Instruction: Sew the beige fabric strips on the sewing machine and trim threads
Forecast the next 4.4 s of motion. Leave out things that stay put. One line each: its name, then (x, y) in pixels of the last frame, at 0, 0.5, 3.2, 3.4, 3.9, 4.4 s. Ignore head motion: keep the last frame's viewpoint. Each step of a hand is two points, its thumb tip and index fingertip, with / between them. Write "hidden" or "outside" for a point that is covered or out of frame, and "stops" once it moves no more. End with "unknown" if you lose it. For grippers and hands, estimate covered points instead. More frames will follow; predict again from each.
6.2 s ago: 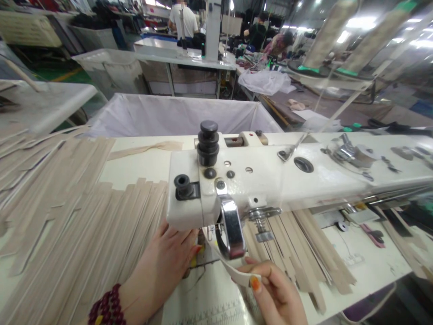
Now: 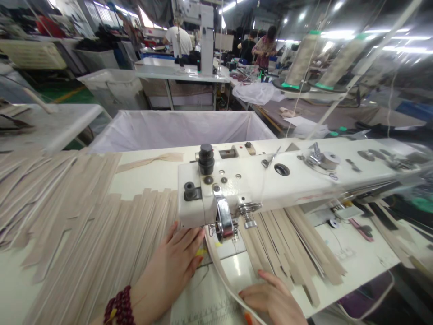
beige fabric strip: (220, 271) (223, 269) (190, 227) (185, 234) (181, 234) hidden
left hand: (198, 252)/(206, 234) (199, 252)/(208, 236) (183, 245)/(200, 230) (145, 267)/(160, 234) (24, 299)/(35, 277) (60, 267)/(60, 261)

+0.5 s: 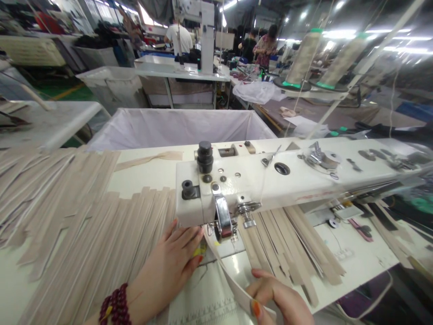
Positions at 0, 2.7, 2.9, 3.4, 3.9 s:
beige fabric strip: (222, 269) (188, 226) (183, 233) (180, 233) hidden
left hand: (197, 252)/(206, 235) (182, 244)/(199, 230) (143, 266)/(158, 234) (20, 298)/(32, 276) (56, 265)/(57, 260)

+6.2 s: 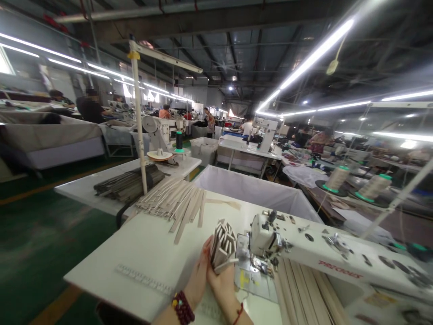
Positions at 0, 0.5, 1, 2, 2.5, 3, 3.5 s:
bundle of beige fabric strips: (224, 247) (236, 308) (212, 283) (185, 189) (188, 197) (186, 204) (186, 199)
left hand: (206, 249)/(215, 236) (192, 273)/(192, 254) (180, 233)/(178, 229) (170, 179)/(171, 176) (171, 185)/(173, 188) (171, 189)/(173, 186) (187, 175)/(186, 173)
right hand: (208, 259)/(213, 244) (226, 298)/(223, 293) (205, 270)/(207, 269) (182, 177)/(183, 178) (175, 187)/(178, 186) (181, 207)/(187, 199) (196, 180)/(198, 177)

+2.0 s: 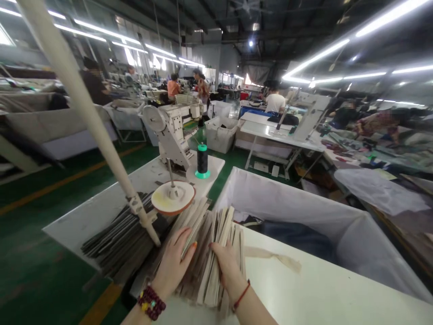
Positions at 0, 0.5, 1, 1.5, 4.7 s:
bundle of beige fabric strips: (216, 255) (217, 250) (214, 256) (213, 248) (211, 247)
left hand: (191, 243)/(192, 230) (193, 240)/(196, 237) (194, 244)/(196, 234) (211, 202)/(210, 196) outside
right hand: (212, 243)/(212, 234) (199, 242)/(203, 234) (210, 273)/(216, 250) (227, 215)/(228, 207) outside

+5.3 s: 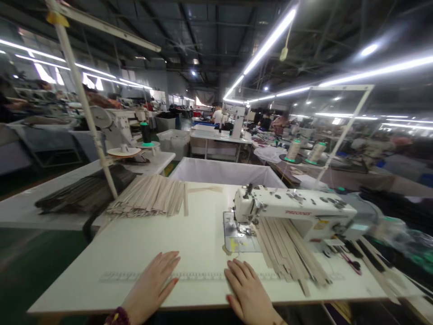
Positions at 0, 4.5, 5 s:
beige fabric strip: hidden (247, 257) (242, 240)
left hand: (175, 278)/(182, 259) (233, 244)/(236, 235) (234, 242)/(237, 234)

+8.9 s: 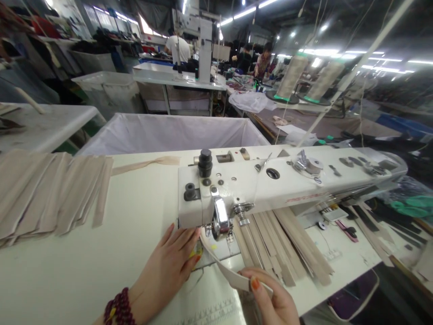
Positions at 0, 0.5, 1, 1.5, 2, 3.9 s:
beige fabric strip: (218, 263) (213, 242) (207, 237) (204, 234) (203, 235) (109, 219)
left hand: (194, 252)/(201, 233) (195, 246)/(199, 239) (194, 246)/(200, 235) (195, 246)/(197, 243) (194, 247)/(199, 241) (149, 269)/(163, 244)
right hand: (254, 277)/(243, 273) (236, 254)/(227, 252) (224, 254)/(219, 258) (213, 242)/(213, 245) (209, 233)/(206, 240) unknown

